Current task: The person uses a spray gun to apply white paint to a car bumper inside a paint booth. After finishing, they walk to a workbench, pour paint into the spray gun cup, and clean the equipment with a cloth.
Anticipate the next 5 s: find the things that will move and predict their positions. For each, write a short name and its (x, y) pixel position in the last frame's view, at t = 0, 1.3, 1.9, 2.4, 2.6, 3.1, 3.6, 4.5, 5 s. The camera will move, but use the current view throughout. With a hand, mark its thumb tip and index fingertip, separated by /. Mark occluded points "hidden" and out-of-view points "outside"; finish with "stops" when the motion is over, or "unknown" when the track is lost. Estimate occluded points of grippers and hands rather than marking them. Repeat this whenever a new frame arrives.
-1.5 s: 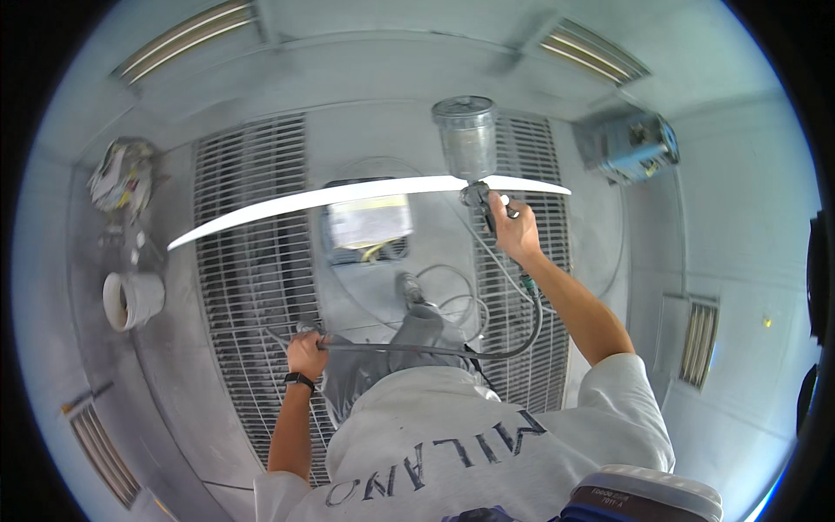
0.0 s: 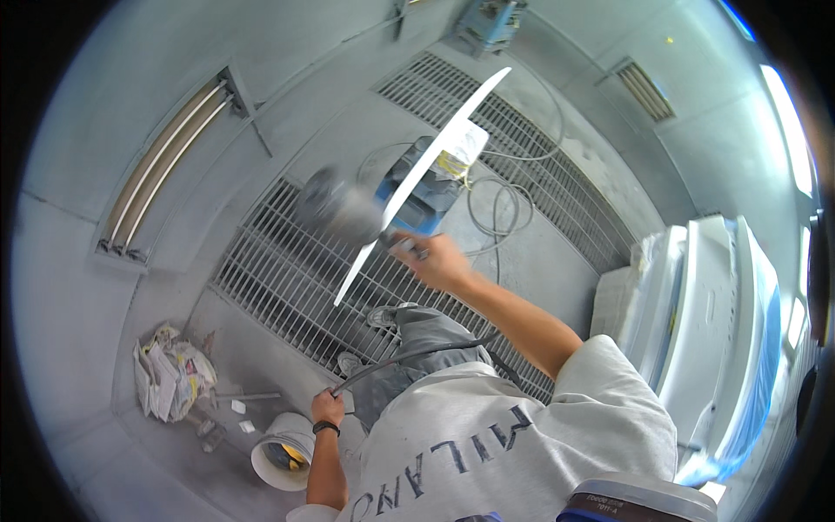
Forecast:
spray gun with metal cup: (363, 223) (483, 414) (469, 441) (467, 486) (474, 500) (481, 468) (511, 454) (528, 476) (594, 465)
gray air hose: (415, 352) (577, 397) (539, 454) (549, 479) (543, 486) (525, 470) (511, 479) (611, 413) hidden
round spray gun cup lid: (320, 198) (451, 425) (433, 436) (437, 499) outside (487, 467) (520, 444) (534, 470) (597, 462)
left hand: (341, 392)/(334, 393) (498, 416)/(499, 410) (489, 442)/(494, 436) (484, 485)/(488, 473) (491, 496)/(493, 481) (488, 474)/(484, 461) (505, 467)/(507, 459) (517, 490)/(516, 487) (585, 474)/(583, 473)
right hand: (398, 251)/(398, 236) (501, 434)/(520, 412) (494, 492)/(510, 475) (496, 521)/(503, 503) outside/(506, 510) (518, 497)/(521, 488) (542, 478)/(540, 472) outside/(540, 521) outside

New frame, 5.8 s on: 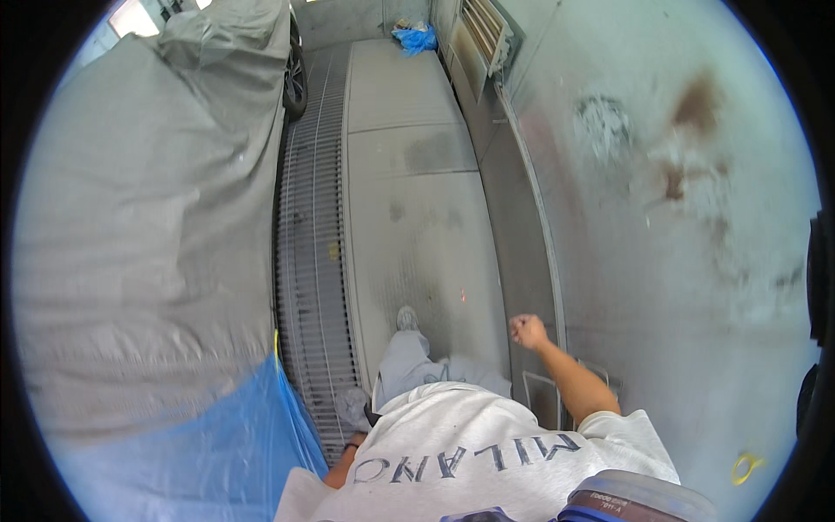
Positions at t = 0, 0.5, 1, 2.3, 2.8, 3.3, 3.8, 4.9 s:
spray gun with metal cup: (354, 410) (287, 195) (319, 129) (365, 19) (418, 10) (480, 19) (544, 48) (538, 42)
round spray gun cup lid: (350, 403) (275, 189) (318, 126) (367, 18) (420, 10) (482, 20) (548, 51) (537, 44)
left hand: (370, 431)/(370, 435) (309, 205)/(309, 212) (324, 142)/(322, 147) (362, 23)/(360, 25) (412, 8)/(407, 10) (473, 16)/(473, 17) (535, 42)/(536, 41) (537, 37)/(537, 37)
right hand: (515, 321)/(511, 326) (486, 222)/(488, 226) (434, 37)/(435, 42) outside outside outside outside outside

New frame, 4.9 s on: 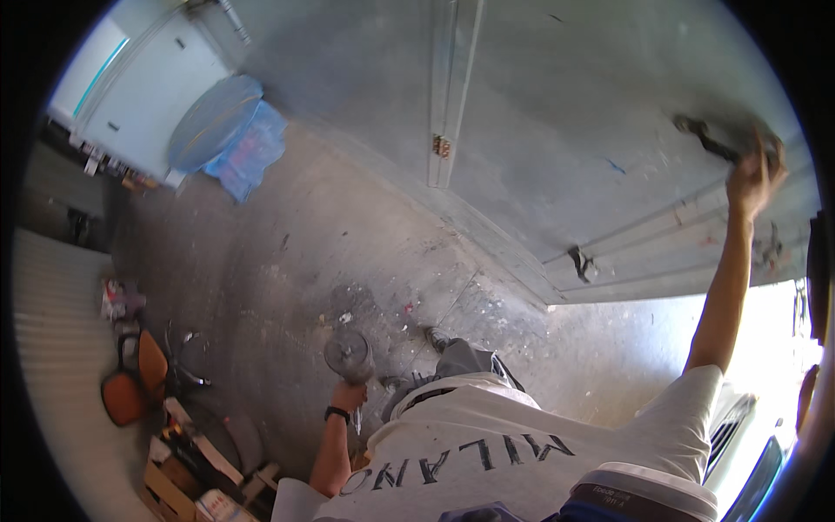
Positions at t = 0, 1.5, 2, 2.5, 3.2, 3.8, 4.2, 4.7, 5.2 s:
spray gun with metal cup: (350, 363) (110, 245) (85, 227) (83, 210) (82, 192) (86, 162) (95, 142) (101, 129) (101, 125)
round spray gun cup lid: (346, 352) (88, 242) (70, 228) (59, 218) (68, 203) (82, 177) (92, 141) (112, 113) (110, 114)
left hand: (364, 389)/(365, 390) (95, 245)/(88, 227) (76, 227)/(69, 224) (56, 223)/(60, 216) (65, 208)/(69, 202) (80, 180)/(83, 176) (92, 142)/(94, 140) (112, 112)/(114, 112) (110, 114)/(113, 108)
right hand: (751, 149)/(756, 131) (139, 241)/(129, 245) (103, 224)/(96, 223) (87, 207)/(84, 203) (84, 193)/(82, 188) (85, 166)/(86, 162) (92, 148)/(95, 144) (97, 135)/(99, 131) (96, 131)/(99, 129)

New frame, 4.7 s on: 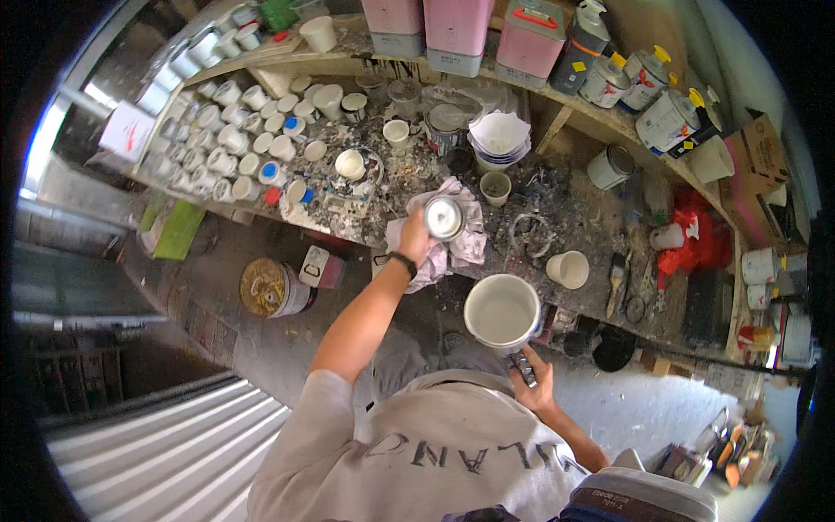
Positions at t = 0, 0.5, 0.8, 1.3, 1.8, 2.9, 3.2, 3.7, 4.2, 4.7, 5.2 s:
spray gun with metal cup: (508, 326) (469, 304) (478, 298) (478, 273) (485, 220) (530, 185) (545, 173) (505, 183) (494, 179) (511, 174) (531, 288)
small paper cup: (395, 133) (395, 133) (395, 133) (405, 137) (396, 146) (417, 181) (425, 184) (414, 180) (406, 174) (408, 160) (405, 128)
left hand: (419, 208)/(431, 207) (426, 220)/(417, 182) (385, 150)/(391, 120) (403, 155)/(411, 130) (401, 181)/(417, 145) (421, 212)/(437, 177) (429, 214)/(445, 179) (418, 212)/(438, 169) (412, 205)/(428, 160) (410, 190)/(427, 149) (403, 148)/(415, 117)
right hand: (514, 371)/(519, 345) (440, 352)/(460, 332) (453, 346)/(472, 327) (455, 327)/(480, 304) (487, 294)/(506, 227) (595, 247)/(558, 139) (639, 231)/(571, 109) (596, 225)/(529, 126) (570, 211)/(519, 136) (559, 244)/(532, 151) (470, 332)/(505, 321)

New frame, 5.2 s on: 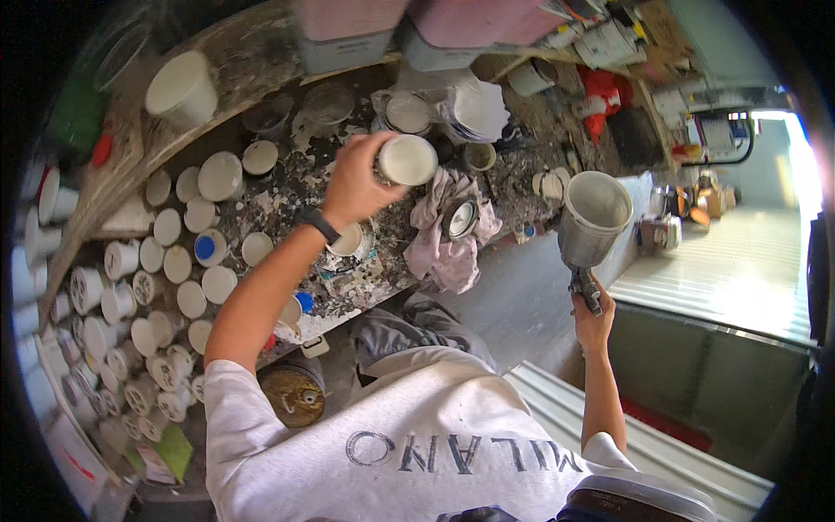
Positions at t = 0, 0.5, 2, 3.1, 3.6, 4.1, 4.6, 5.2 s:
spray gun with metal cup: (590, 236) (616, 291) (589, 197) hidden hidden hidden hidden hidden
small paper cup: (406, 161) (335, 153) (449, 147) hidden hidden hidden hidden hidden
translucent plastic mixing cup: (556, 183) (556, 183) (543, 257) (388, 397) (411, 395) (419, 369) (392, 373) (359, 371)
large metal drum with gold top: (294, 391) (294, 391) (294, 391) (294, 391) (289, 388) (284, 387) (289, 390) (320, 394)
left hand: (402, 182)/(395, 137) (335, 168)/(330, 138) (540, 271)/(525, 239) (382, 415)/(354, 382) (292, 395)/(273, 398) (286, 394)/(273, 393) (284, 391)/(270, 395) (320, 388)/(310, 391)
right hand: (575, 293)/(585, 267) (581, 329)/(587, 315) (583, 242)/(587, 231) (405, 397)/(397, 374) (420, 404)/(416, 378) (426, 373)/(426, 351) (395, 381)/(397, 357) (360, 381)/(358, 357)

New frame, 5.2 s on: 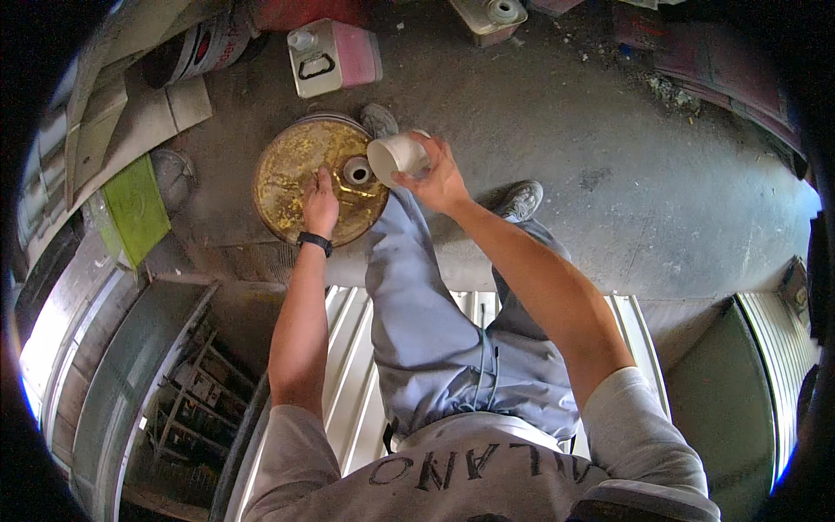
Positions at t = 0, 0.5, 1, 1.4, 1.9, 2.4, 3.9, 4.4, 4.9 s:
translucent plastic mixing cup: (397, 157) (454, 147) (467, 148) (471, 147) (475, 148) (476, 147) (476, 151) (419, 170) (397, 198)
large metal drum with gold top: (320, 179) (367, 153) (383, 155) (392, 152) (395, 148) (395, 146) (392, 151) (329, 172) (313, 171)
left hand: (322, 167)/(314, 172) (373, 142)/(377, 169) (401, 148)/(409, 175) (418, 147)/(422, 172) (427, 146)/(431, 172) (430, 145)/(432, 170) (416, 150)/(417, 179) (317, 172)/(328, 183) (302, 195)/(297, 185)
right hand: (392, 178)/(409, 131) (452, 163)/(472, 128) (472, 158)/(481, 130) (478, 157)/(486, 131) (483, 157)/(488, 134) (485, 153)/(488, 129) (486, 159)/(489, 134) (438, 174)/(433, 145) (428, 216)/(408, 158)

